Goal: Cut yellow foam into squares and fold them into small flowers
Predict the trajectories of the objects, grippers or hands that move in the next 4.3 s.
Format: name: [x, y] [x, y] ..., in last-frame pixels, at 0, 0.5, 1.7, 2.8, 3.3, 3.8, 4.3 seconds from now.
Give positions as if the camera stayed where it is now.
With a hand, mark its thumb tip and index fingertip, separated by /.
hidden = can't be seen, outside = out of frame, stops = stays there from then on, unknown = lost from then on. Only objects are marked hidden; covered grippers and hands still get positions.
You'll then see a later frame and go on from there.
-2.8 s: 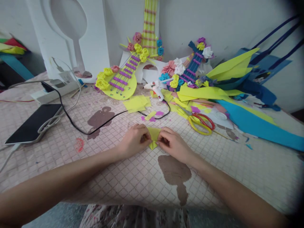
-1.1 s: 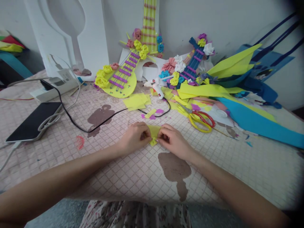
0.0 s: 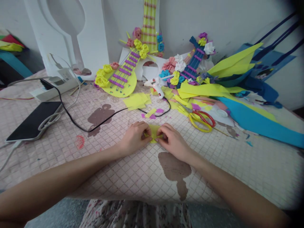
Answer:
left hand: [149, 137]/[149, 136] [150, 138]/[151, 139] [146, 142]/[148, 142] [149, 138]/[149, 140] stops
right hand: [159, 139]/[158, 138] [157, 140]/[155, 140] [161, 145]/[160, 146] [158, 141]/[159, 142] [158, 140]/[159, 141] [158, 140]/[158, 140] [158, 140]/[157, 139]

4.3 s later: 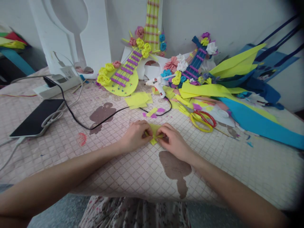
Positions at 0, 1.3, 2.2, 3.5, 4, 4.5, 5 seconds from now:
left hand: [150, 136]/[151, 137] [150, 136]/[152, 136] [151, 136]/[151, 137] [148, 136]/[151, 137] [151, 137]/[153, 135] [145, 132]/[148, 127] [149, 134]/[148, 128]

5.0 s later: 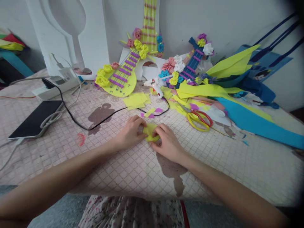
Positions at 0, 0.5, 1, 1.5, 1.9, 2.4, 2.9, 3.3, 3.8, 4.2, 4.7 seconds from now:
yellow foam square: [151, 132] [151, 133] [151, 133] [153, 132] [152, 133] [155, 118] [153, 131] [153, 135] [153, 139] stops
left hand: [147, 134]/[146, 128] [149, 138]/[147, 129] [151, 139]/[147, 129] [151, 139]/[147, 129] [150, 140]/[148, 126] [153, 128]/[151, 124] [150, 129]/[146, 129] [151, 128]/[148, 126] [150, 134]/[149, 130] [151, 131]/[149, 129] [150, 131]/[149, 127]
right hand: [152, 142]/[155, 138] [152, 142]/[154, 139] [158, 136]/[158, 133] [157, 136]/[157, 126] [156, 129]/[157, 126] [161, 118]/[164, 120] [156, 127]/[159, 127] [156, 127]/[159, 127] [156, 127]/[157, 126] [154, 129]/[156, 126] [157, 126]/[158, 125]

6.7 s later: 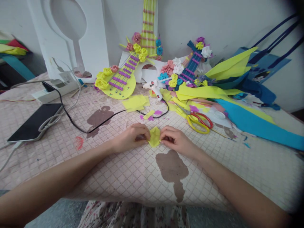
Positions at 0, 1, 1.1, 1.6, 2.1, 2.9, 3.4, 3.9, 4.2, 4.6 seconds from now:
left hand: [148, 141]/[150, 142] [151, 138]/[151, 139] [151, 138]/[151, 139] [150, 138]/[151, 139] [151, 138]/[152, 139] [152, 137]/[153, 139] [153, 141]/[152, 140] [151, 141]/[153, 136] [150, 142]/[151, 142] [148, 140]/[149, 141]
right hand: [161, 142]/[161, 143] [161, 140]/[162, 141] [161, 140]/[162, 141] [161, 140]/[162, 141] [161, 140]/[162, 141] [160, 140]/[158, 141] [159, 142]/[158, 141] [157, 148]/[158, 139] [163, 145]/[162, 145] [161, 142]/[162, 144]

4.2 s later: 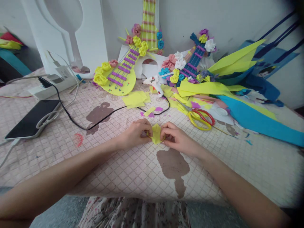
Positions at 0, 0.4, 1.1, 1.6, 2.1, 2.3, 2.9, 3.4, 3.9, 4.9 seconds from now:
left hand: [150, 139]/[152, 139] [149, 137]/[150, 138] [151, 135]/[150, 136] [152, 136]/[150, 136] [151, 135]/[151, 136] [152, 135]/[151, 136] [153, 136]/[153, 137] [156, 147]/[153, 136] [155, 150]/[154, 136] [154, 138]/[153, 137]
right hand: [164, 142]/[163, 142] [162, 139]/[163, 140] [161, 138]/[163, 139] [161, 137]/[162, 139] [160, 137]/[162, 138] [160, 137]/[162, 138] [160, 137]/[159, 138] [158, 141]/[158, 138] [156, 140]/[157, 137] [160, 137]/[162, 135]

